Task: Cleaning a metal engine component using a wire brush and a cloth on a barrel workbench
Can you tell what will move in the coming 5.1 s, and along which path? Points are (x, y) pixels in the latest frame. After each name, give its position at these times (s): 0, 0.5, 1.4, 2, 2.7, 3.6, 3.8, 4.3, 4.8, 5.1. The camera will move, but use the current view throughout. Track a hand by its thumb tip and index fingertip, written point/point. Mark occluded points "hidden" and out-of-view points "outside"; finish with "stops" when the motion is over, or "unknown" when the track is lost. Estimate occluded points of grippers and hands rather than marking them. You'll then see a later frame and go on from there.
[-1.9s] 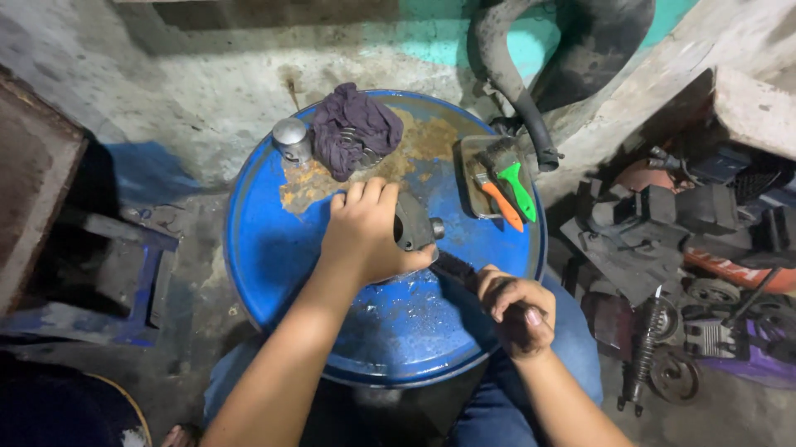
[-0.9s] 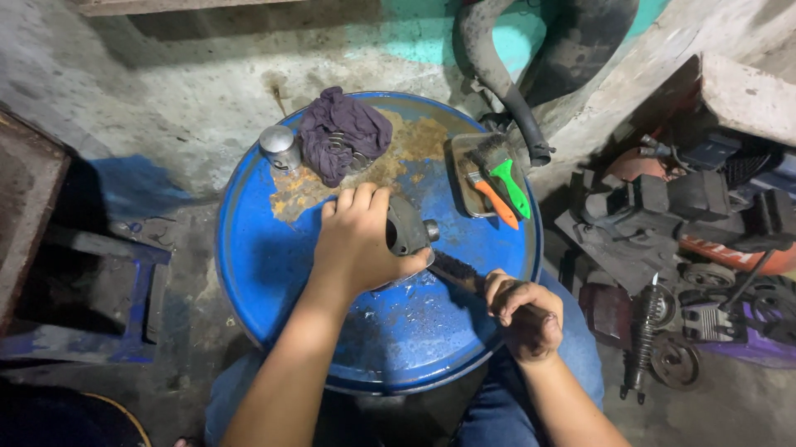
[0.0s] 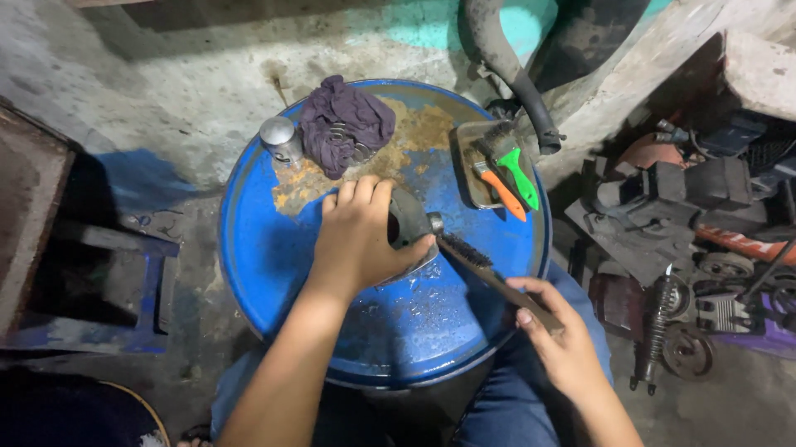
wooden-handled wire brush: (498, 282) (515, 253) (462, 244) (440, 244) (433, 230) (438, 299) (436, 258) (441, 289) (449, 309) (435, 241)
left hand: (433, 242)/(394, 194) (422, 224)/(391, 190) (422, 223)/(392, 190) (420, 228)/(389, 188) (420, 224)/(390, 187) (419, 220)/(388, 200) (416, 221)/(386, 205) (419, 222)/(389, 189) (416, 217)/(385, 189) (414, 225)/(383, 193)
right hand: (520, 312)/(511, 287) (522, 302)/(527, 274) (479, 281)/(471, 247) (439, 283)/(437, 242) (428, 291)/(428, 228) (435, 373)/(441, 277) (435, 299)/(434, 224) (433, 347)/(436, 263) (449, 378)/(439, 287) (435, 288)/(424, 217)

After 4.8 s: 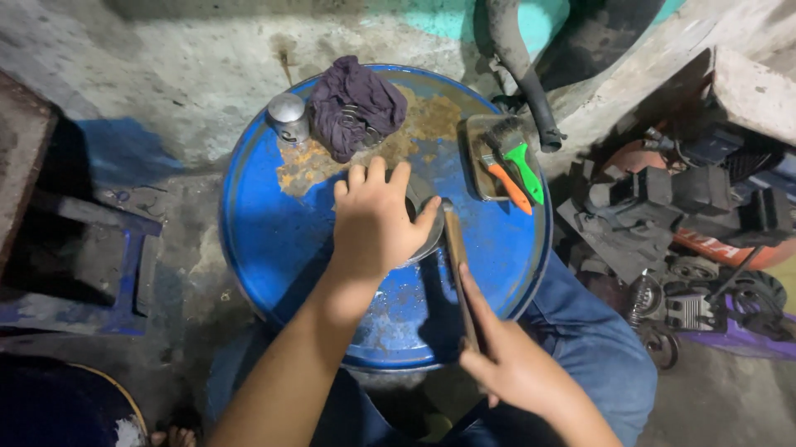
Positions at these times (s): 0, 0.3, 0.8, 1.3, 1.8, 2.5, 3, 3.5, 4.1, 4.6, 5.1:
wooden-handled wire brush: (463, 293) (450, 227) (456, 255) (461, 282) (460, 282) (467, 296) (459, 255) (458, 269) (457, 272) (454, 267) (455, 247)
left hand: (434, 202)/(405, 171) (430, 209)/(402, 175) (433, 202)/(404, 172) (431, 201)/(404, 172) (434, 196)/(405, 171) (431, 203)/(410, 174) (429, 207)/(422, 177) (430, 159)/(397, 175) (430, 168)/(410, 180) (433, 165)/(410, 181) (426, 165)/(408, 181)
right hand: (462, 360)/(453, 271) (449, 272)/(439, 202) (454, 306)/(446, 228) (462, 346)/(451, 258) (463, 342)/(457, 249) (471, 363)/(451, 269) (462, 304)/(451, 221) (453, 315)/(457, 234) (455, 325)/(457, 239) (453, 322)/(452, 239) (452, 293)/(450, 214)

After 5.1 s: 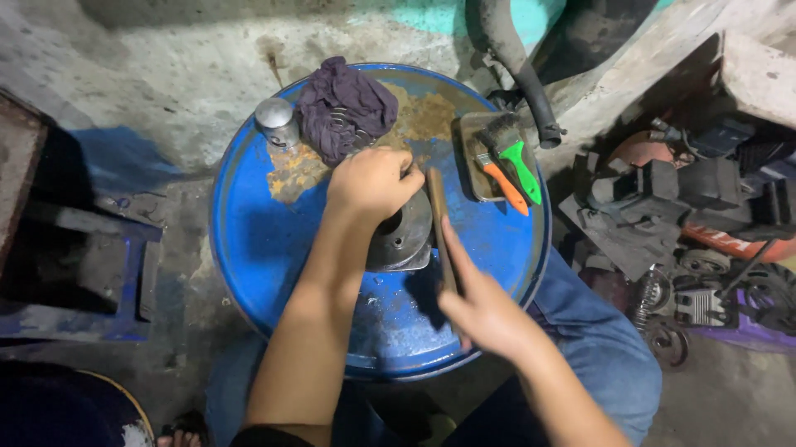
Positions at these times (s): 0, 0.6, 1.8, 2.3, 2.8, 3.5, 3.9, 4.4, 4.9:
wooden-handled wire brush: (445, 253) (448, 270) (446, 300) (446, 263) (444, 253) (451, 299) (440, 229) (445, 265) (446, 266)
left hand: (414, 169)/(398, 186) (409, 170)/(390, 185) (411, 173)/(404, 184) (412, 170)/(391, 187) (412, 171)/(403, 182) (412, 171)/(403, 183) (411, 171)/(404, 182) (444, 231)/(408, 177) (421, 275)/(387, 228)
right hand: (443, 302)/(440, 220) (452, 323)/(446, 235) (436, 368)/(435, 272) (452, 317)/(444, 229) (440, 303)/(440, 219) (452, 347)/(443, 253) (441, 276)/(436, 202) (434, 318)/(439, 237) (441, 309)/(446, 236)

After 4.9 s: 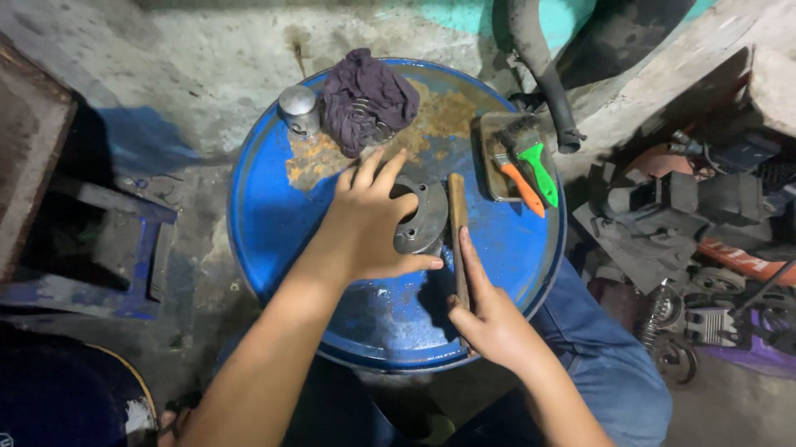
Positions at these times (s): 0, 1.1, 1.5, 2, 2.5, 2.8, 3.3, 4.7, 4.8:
wooden-handled wire brush: (460, 261) (465, 286) (460, 231) (456, 226) (461, 251) (465, 261) (457, 226) (468, 283) (466, 284)
left hand: (435, 268)/(403, 219) (425, 254)/(403, 220) (426, 252)/(400, 221) (431, 249)/(401, 219) (428, 248)/(397, 220) (425, 250)/(397, 222) (433, 242)/(395, 218) (431, 252)/(402, 213) (429, 252)/(401, 214)
right hand: (452, 304)/(462, 231) (468, 343)/(464, 251) (460, 277)/(454, 203) (455, 272)/(446, 203) (460, 303)/(449, 219) (469, 317)/(457, 228) (459, 288)/(451, 211) (469, 332)/(464, 249) (469, 337)/(464, 251)

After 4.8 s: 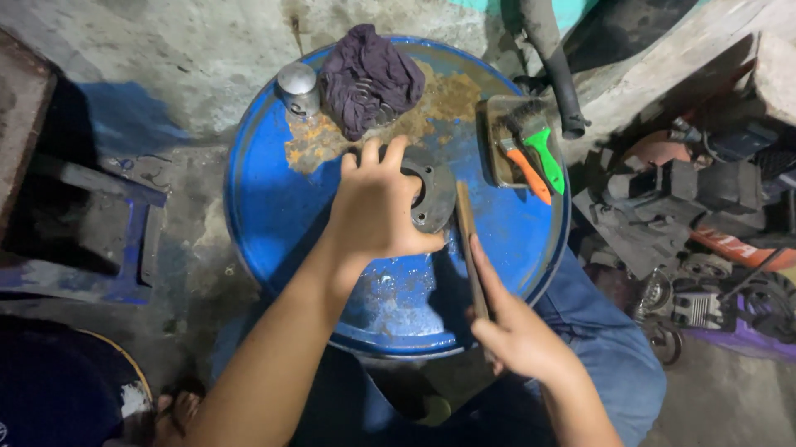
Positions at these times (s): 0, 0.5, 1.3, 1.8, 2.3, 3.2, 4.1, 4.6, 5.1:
wooden-handled wire brush: (474, 271) (474, 256) (474, 264) (478, 278) (469, 223) (476, 263) (461, 191) (501, 280) (497, 262)
left hand: (438, 239)/(409, 199) (444, 228)/(405, 210) (433, 241)/(397, 211) (437, 239)/(404, 211) (441, 232)/(404, 206) (438, 235)/(405, 199) (443, 233)/(405, 200) (420, 250)/(403, 200) (419, 245)/(407, 201)
right hand: (477, 324)/(472, 237) (469, 314)/(460, 225) (487, 321)/(472, 232) (481, 327)/(474, 242) (477, 273)/(461, 189) (487, 317)/(474, 233) (467, 243)/(447, 172) (516, 341)/(505, 252) (504, 299)/(490, 236)

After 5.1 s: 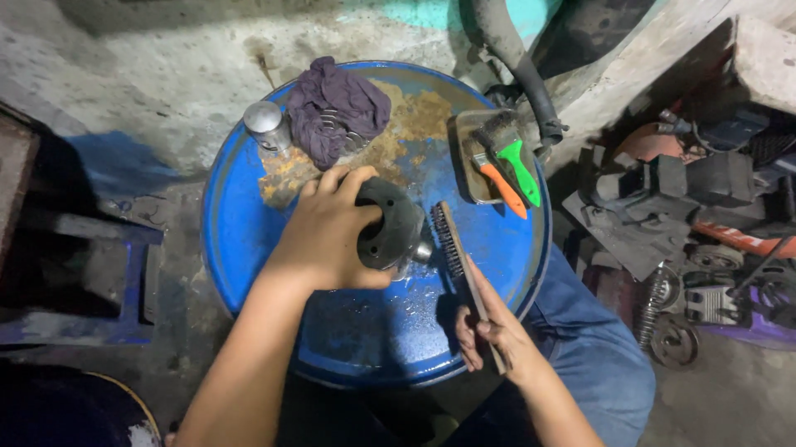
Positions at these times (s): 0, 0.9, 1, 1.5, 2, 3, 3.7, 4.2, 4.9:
wooden-handled wire brush: (471, 286) (477, 281) (477, 281) (474, 280) (477, 280) (434, 245) (445, 280) (431, 242) (438, 270)
left hand: (388, 276)/(374, 231) (393, 273)/(374, 231) (391, 273)/(376, 229) (395, 271)/(375, 229) (397, 273)/(373, 228) (401, 268)/(373, 227) (395, 265)/(359, 237) (404, 261)/(366, 217) (401, 264)/(380, 183)
right hand: (478, 325)/(465, 258) (483, 323)/(480, 255) (482, 322)/(479, 254) (475, 324)/(474, 255) (479, 323)/(476, 255) (434, 293)/(428, 225) (446, 314)/(442, 248) (431, 274)/(423, 213) (445, 308)/(437, 240)

